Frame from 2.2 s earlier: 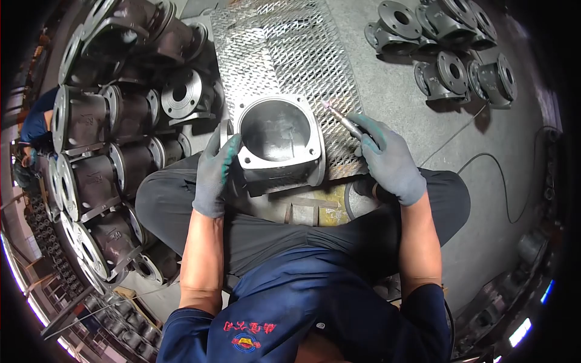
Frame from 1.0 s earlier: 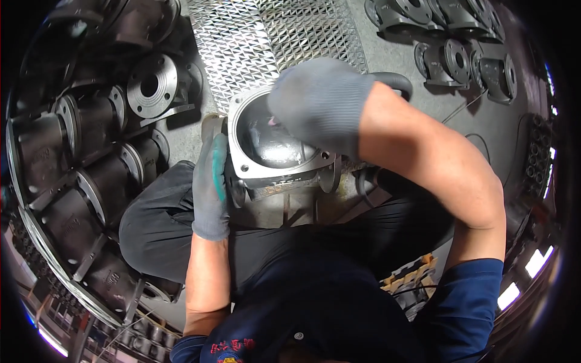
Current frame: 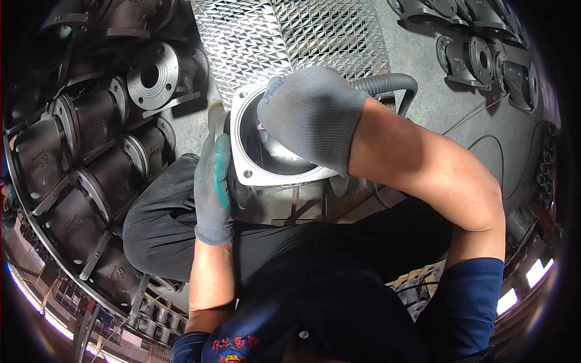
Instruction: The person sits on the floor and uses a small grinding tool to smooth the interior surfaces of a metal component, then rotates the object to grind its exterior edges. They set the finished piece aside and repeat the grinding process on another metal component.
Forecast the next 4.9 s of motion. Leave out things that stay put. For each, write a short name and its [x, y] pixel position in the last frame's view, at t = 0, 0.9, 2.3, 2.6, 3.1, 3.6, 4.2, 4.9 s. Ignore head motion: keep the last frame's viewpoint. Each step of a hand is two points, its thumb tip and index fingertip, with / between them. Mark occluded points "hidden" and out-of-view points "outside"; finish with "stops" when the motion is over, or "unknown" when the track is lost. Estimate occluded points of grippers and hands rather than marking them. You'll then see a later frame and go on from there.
flanged cast metal valve body: [274, 152] [277, 152] [277, 155] [278, 154] [277, 153] [281, 147] [304, 159] [308, 161]
pencil grinder with hose: [266, 124] hidden hidden hidden hidden [280, 125] [347, 134] [334, 129]
left hand: [235, 150]/[229, 124] [222, 143]/[230, 120] [225, 149]/[233, 126] [229, 145]/[234, 121] [224, 140]/[229, 116] [231, 143]/[227, 114] [253, 167]/[223, 125] [262, 166]/[225, 124]
right hand: [287, 123]/[292, 122] [273, 138]/[276, 128] [285, 136]/[289, 130] [268, 132]/[269, 126] [291, 129]/[293, 128] [305, 125]/[310, 125] [373, 145]/[356, 124] [351, 130]/[352, 125]

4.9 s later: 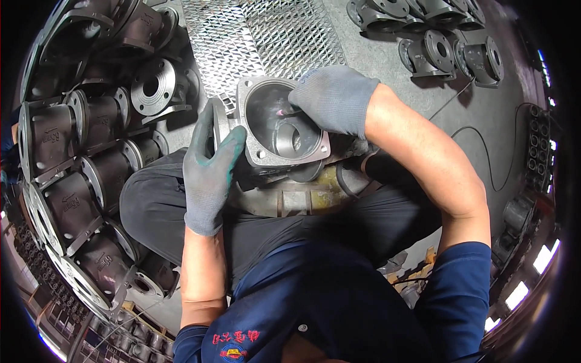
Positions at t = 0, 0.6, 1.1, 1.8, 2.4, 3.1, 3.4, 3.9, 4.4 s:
pencil grinder with hose: [298, 110] [298, 110] [302, 115] [278, 121] [283, 118] [290, 115] hidden hidden hidden
left hand: [237, 130]/[211, 109] [240, 131]/[211, 107] [244, 144]/[213, 112] [240, 144]/[209, 109] [258, 152]/[220, 112] [256, 156]/[219, 111] [259, 156]/[222, 112] [254, 159]/[218, 117] [253, 162]/[220, 111]
right hand: [311, 108]/[313, 106] [312, 110]/[315, 110] [314, 114]/[317, 113] [292, 120]/[295, 117] [300, 136]/[301, 124] [304, 118]/[309, 113] [305, 126]/[311, 120] [282, 135]/[284, 128] [273, 149]/[280, 134]

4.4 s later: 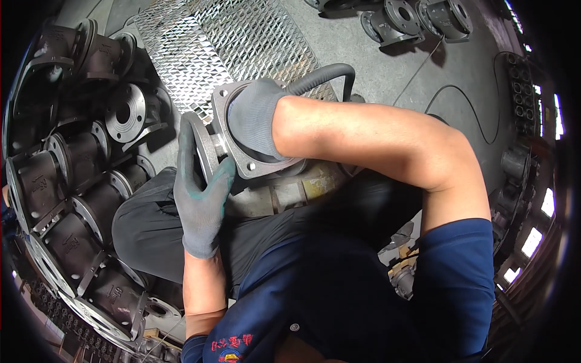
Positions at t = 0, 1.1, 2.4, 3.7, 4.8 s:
left hand: [229, 165]/[188, 123] [227, 163]/[190, 126] [217, 160]/[183, 126] stops
right hand: [248, 148]/[252, 131] [288, 105]/[290, 100] [269, 120]/[271, 117] [262, 127]/[259, 120] [266, 129]/[264, 122]

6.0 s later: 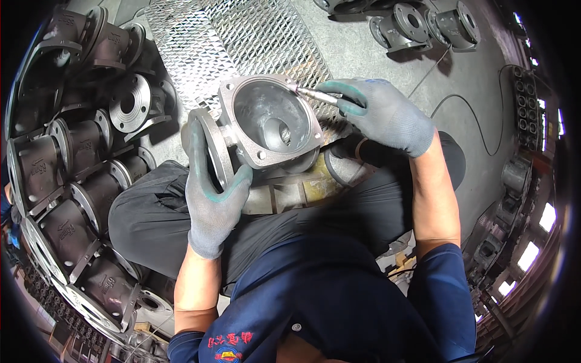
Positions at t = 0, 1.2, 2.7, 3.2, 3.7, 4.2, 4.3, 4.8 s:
flanged cast metal valve body: [259, 132] [263, 142] [259, 151] [261, 146] [260, 141] [260, 143] stops
pencil grinder with hose: [322, 97] [343, 102] hidden [302, 115] [288, 155] [274, 162] stops
left hand: [240, 170]/[196, 122] [261, 198]/[212, 141] [269, 200]/[222, 141] [268, 195]/[220, 137] [281, 182]/[211, 130] [276, 181]/[211, 134] stops
right hand: [341, 103]/[323, 84] [360, 119]/[347, 89] [294, 129]/[295, 123] [323, 118]/[318, 112] [315, 189]/[302, 152] [293, 187]/[284, 152] [292, 189]/[281, 154] [290, 194]/[280, 160]

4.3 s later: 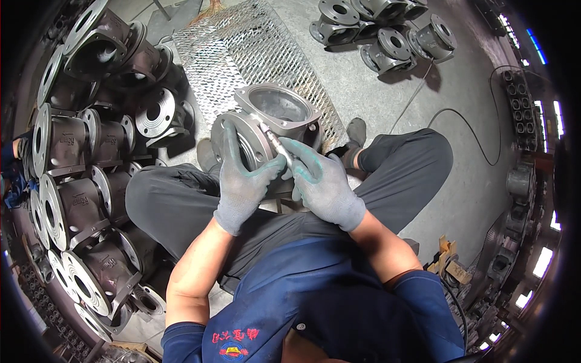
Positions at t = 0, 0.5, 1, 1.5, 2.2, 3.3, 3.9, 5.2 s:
flanged cast metal valve body: [268, 132] [267, 133] [268, 131] [264, 134] [269, 135] [258, 115] [249, 110] [246, 111]
pencil grinder with hose: [279, 146] [276, 148] [273, 148] [331, 170] [348, 117] [322, 72] [278, 102] [268, 105]
left hand: [280, 164]/[228, 123] [281, 165]/[230, 122] [278, 169]/[230, 125] [264, 176]/[221, 134] [281, 185]/[233, 138] [253, 142]/[216, 108] [213, 115]/[205, 98] [220, 118]/[207, 103]
right hand: [293, 167]/[285, 141] [292, 174]/[284, 148] [291, 176]/[283, 154] [348, 174]/[331, 163] [367, 119]/[352, 111] [339, 81]/[327, 66] [290, 112]/[278, 92] [282, 113]/[267, 94]

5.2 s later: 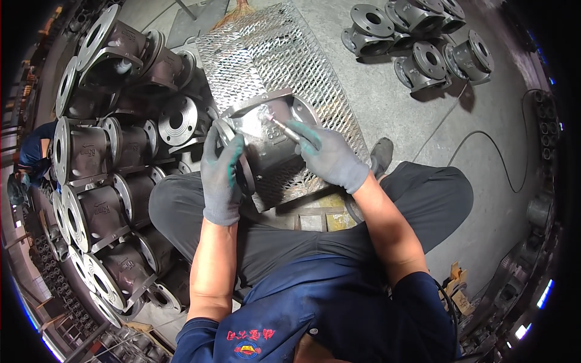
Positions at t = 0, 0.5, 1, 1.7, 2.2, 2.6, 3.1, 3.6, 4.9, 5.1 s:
flanged cast metal valve body: [265, 139] [266, 136] [265, 137] [267, 139] [267, 139] [265, 140] [277, 131] [276, 138] [282, 135] [282, 134]
pencil grinder with hose: [289, 132] [277, 128] [263, 129] [261, 127] [268, 127] [281, 102] [335, 142] [331, 152] [316, 157] [318, 155]
left hand: [237, 146]/[226, 126] [260, 157]/[228, 129] [268, 154]/[234, 128] [265, 156]/[227, 121] [263, 155]/[227, 124] [265, 158]/[228, 120] [279, 174]/[233, 115] [266, 162]/[222, 127] [285, 171]/[230, 126] [286, 170]/[230, 126]
right hand: [303, 142]/[289, 119] [294, 140]/[278, 117] [275, 140]/[263, 121] [275, 140]/[263, 118] [282, 138]/[271, 117] [297, 118]/[286, 96] [344, 157]/[341, 137] [338, 171]/[335, 152] [321, 172]/[318, 151] [322, 168]/[320, 146]

